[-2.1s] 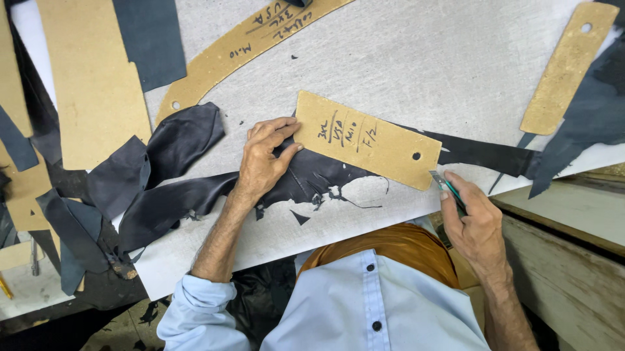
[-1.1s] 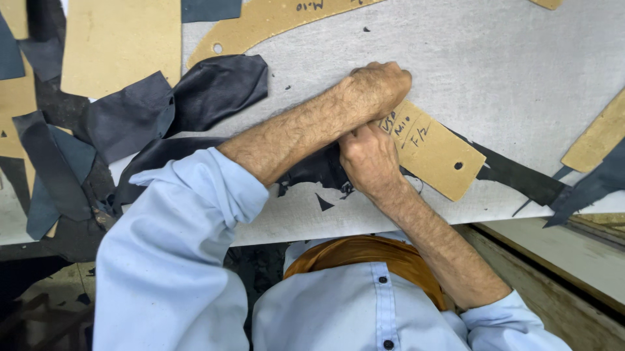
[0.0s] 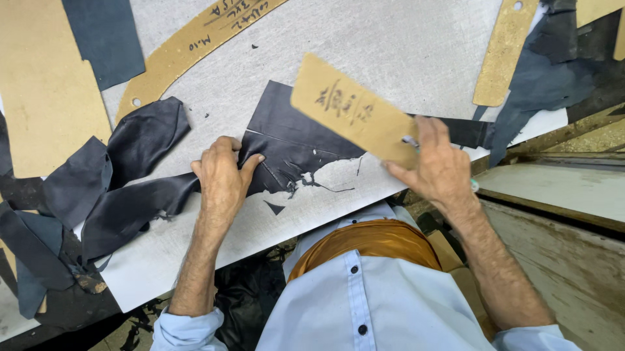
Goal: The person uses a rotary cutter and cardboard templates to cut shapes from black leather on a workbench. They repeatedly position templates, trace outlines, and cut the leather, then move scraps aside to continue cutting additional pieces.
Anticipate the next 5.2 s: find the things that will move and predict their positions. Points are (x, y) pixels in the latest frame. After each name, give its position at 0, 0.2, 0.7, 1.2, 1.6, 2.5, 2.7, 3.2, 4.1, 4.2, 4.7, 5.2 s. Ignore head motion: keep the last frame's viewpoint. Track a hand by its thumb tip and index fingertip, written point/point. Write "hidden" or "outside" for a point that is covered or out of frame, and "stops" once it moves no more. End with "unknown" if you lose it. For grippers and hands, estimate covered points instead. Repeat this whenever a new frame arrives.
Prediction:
green-handled cutter: (415, 144) (482, 119) (404, 162) (382, 124) (379, 126) (369, 165) (370, 149) (352, 142) (374, 51) (376, 54) (398, 69) (394, 131)
wide cardboard template marked F/2: (356, 110) (438, 65) (447, 71) stops
rectangular black leather piece: (298, 122) (298, 122) (316, 124) (308, 121) (308, 121) (282, 94) (282, 94) (292, 95) (318, 120) (317, 118) (313, 107) (306, 107)
long ragged black leather strip: (190, 190) (178, 195) (175, 183) stops
left hand: (262, 160)/(238, 144) (247, 167)/(237, 164) (267, 122)/(241, 107) (275, 118)/(262, 108) (276, 119)/(260, 103) (212, 99)/(196, 83) (232, 107)/(208, 92) (266, 65)/(254, 53) (329, 132)/(309, 101) (329, 133)/(310, 102) (325, 135)/(306, 102) (301, 86)/(293, 64)
right hand: (393, 162)/(426, 118) (442, 134)/(491, 102) (398, 165)/(407, 149) (377, 135)/(388, 123) (370, 148)/(378, 137) (363, 172)/(369, 157) (360, 151)/(365, 134) (336, 148)/(345, 147) (315, 82)/(308, 72) (316, 83)/(308, 75) (344, 82)/(331, 76) (385, 131)/(388, 120)

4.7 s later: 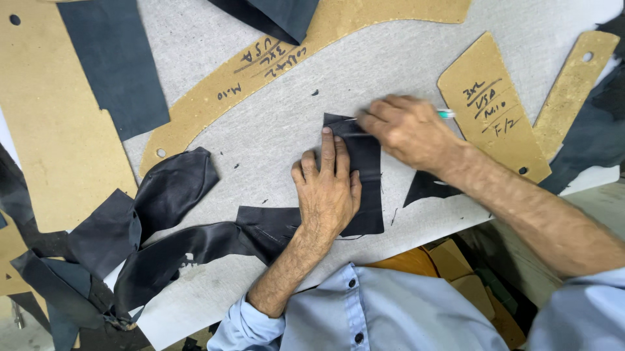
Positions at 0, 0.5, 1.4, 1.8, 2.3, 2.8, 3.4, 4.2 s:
green-handled cutter: (442, 114) (434, 182) (577, 157) (481, 205) (382, 261) (414, 215) (405, 230) (400, 213)
wide cardboard template marked F/2: (492, 107) (492, 107) (536, 84) (392, 181) (345, 171) (347, 167) (326, 178) (340, 152)
rectangular black leather piece: (359, 175) (355, 177) (324, 173) stops
left hand: (356, 175)/(338, 141) (335, 126)/(327, 103) (395, 208)/(375, 170) (319, 173)/(317, 155) (382, 201)/(355, 137) (377, 200)/(360, 133) (318, 209)/(329, 138) (317, 150)/(270, 111)
right hand: (381, 122)/(366, 114) (424, 180)/(428, 170) (529, 136)/(534, 137) (444, 201)/(443, 195) (371, 270)/(378, 265) (393, 217)/(400, 212) (385, 223)/(393, 199) (381, 209)/(393, 170)

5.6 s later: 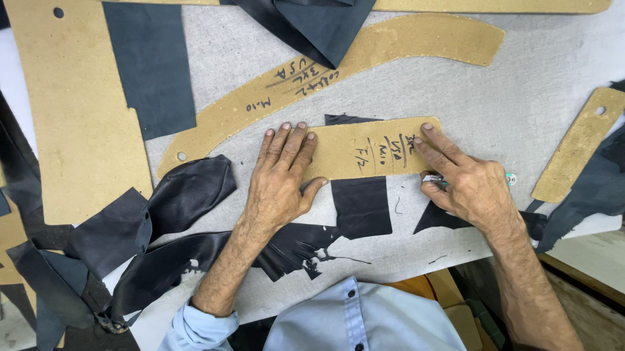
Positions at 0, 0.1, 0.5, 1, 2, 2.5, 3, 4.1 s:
green-handled cutter: (436, 179) (437, 178) (454, 171) (430, 119) (490, 192) hidden hidden (500, 192)
wide cardboard template marked F/2: (366, 149) (367, 148) (368, 149) (358, 150) (366, 153) (356, 172) (472, 165) (496, 166)
rectangular black leather piece: (359, 195) (359, 195) (359, 195) (359, 195) (359, 195) (359, 195) (346, 183) (366, 139)
left hand: (326, 183)/(312, 137) (326, 183)/(313, 137) (327, 182)/(313, 136) (382, 220)/(365, 154) (357, 184)/(344, 132) (377, 134)/(371, 113) (352, 138)/(342, 119) (345, 96)/(333, 94)
right hand: (426, 182)/(421, 148) (427, 181)/(422, 146) (438, 172)/(448, 138) (361, 131)/(352, 117) (479, 186)/(487, 182) unknown

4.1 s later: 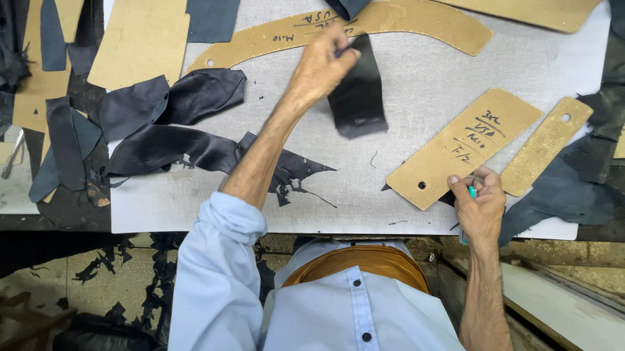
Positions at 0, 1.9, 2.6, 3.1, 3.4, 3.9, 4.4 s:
green-handled cutter: (471, 192) hidden (479, 196) (439, 160) (318, 174) (457, 165) hidden
wide cardboard template marked F/2: (465, 148) hidden (461, 149) (464, 111) stops
rectangular black leather piece: (355, 88) (84, 183) (66, 136) stops
long ragged black leather strip: (215, 153) (215, 153) (215, 153) (220, 153) (222, 154) (316, 166) (299, 162)
left hand: (351, 61)/(342, 55) (78, 170)/(78, 170) (160, 179)/(139, 158) (276, 178)/(267, 164) (260, 186)/(231, 146) (309, 222)/(302, 166) (350, 221)/(342, 158)
right hand: (453, 178)/(466, 169) (447, 170)/(453, 173) (462, 182)/(478, 177) (412, 150)/(434, 137) (303, 176)/(316, 167) (434, 160)/(446, 164) (373, 167)/(385, 147)

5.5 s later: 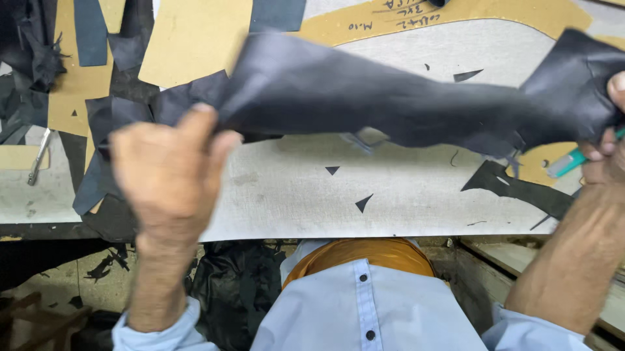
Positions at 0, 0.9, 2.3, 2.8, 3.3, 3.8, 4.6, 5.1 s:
green-handled cutter: (568, 162) (490, 224) (528, 187) (598, 186) outside (515, 122) (523, 117) (551, 153)
small narrow cardboard template: (618, 156) (618, 156) (618, 156) (624, 143) outside (441, 134) (434, 135) (432, 135)
long ragged black leather strip: (410, 105) (394, 148) (354, 133) (362, 132) (367, 131) (342, 128) (361, 133) (371, 126)
left hand: (236, 143)/(205, 115) (332, 159)/(311, 115) (448, 206)/(447, 138) (483, 194)/(486, 117) (371, 198)/(347, 139) (384, 165)/(382, 141) (457, 199)/(453, 143) (461, 204)/(455, 144)
right hand: (605, 88)/(588, 107) (417, 181)/(440, 151) (471, 146)/(472, 124) (566, 180)/(604, 188) outside (497, 119)/(507, 105) (513, 113)/(524, 114) (540, 146)/(557, 146)

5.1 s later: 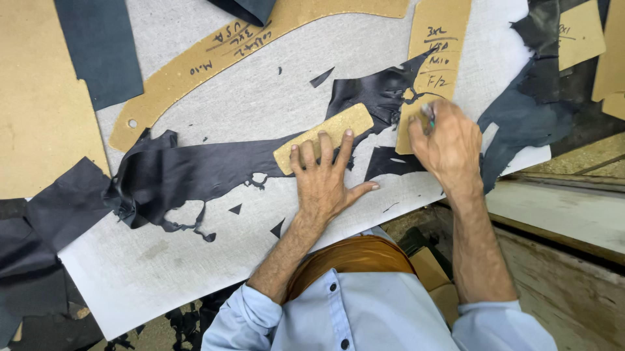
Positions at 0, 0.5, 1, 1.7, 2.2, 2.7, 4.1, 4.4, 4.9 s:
green-handled cutter: (430, 117) (428, 150) (415, 126) (366, 147) (398, 129) (397, 135) (342, 119) (384, 109) (378, 162)
left hand: (378, 188)/(349, 136) (383, 186)/(354, 132) (381, 189)/(353, 136) (322, 147)/(344, 119) (320, 155)/(344, 127) (328, 159)/(351, 120) (393, 197)/(355, 151) (388, 204)/(345, 157) (316, 144)/(328, 123)
right hand: (419, 114)/(432, 109) (418, 148)/(424, 136) (407, 131)/(408, 119) (316, 172)/(308, 169) (347, 160)/(340, 156) (388, 137)/(390, 125) (293, 152)/(281, 145) (330, 140)/(321, 131) (367, 163)/(364, 146)

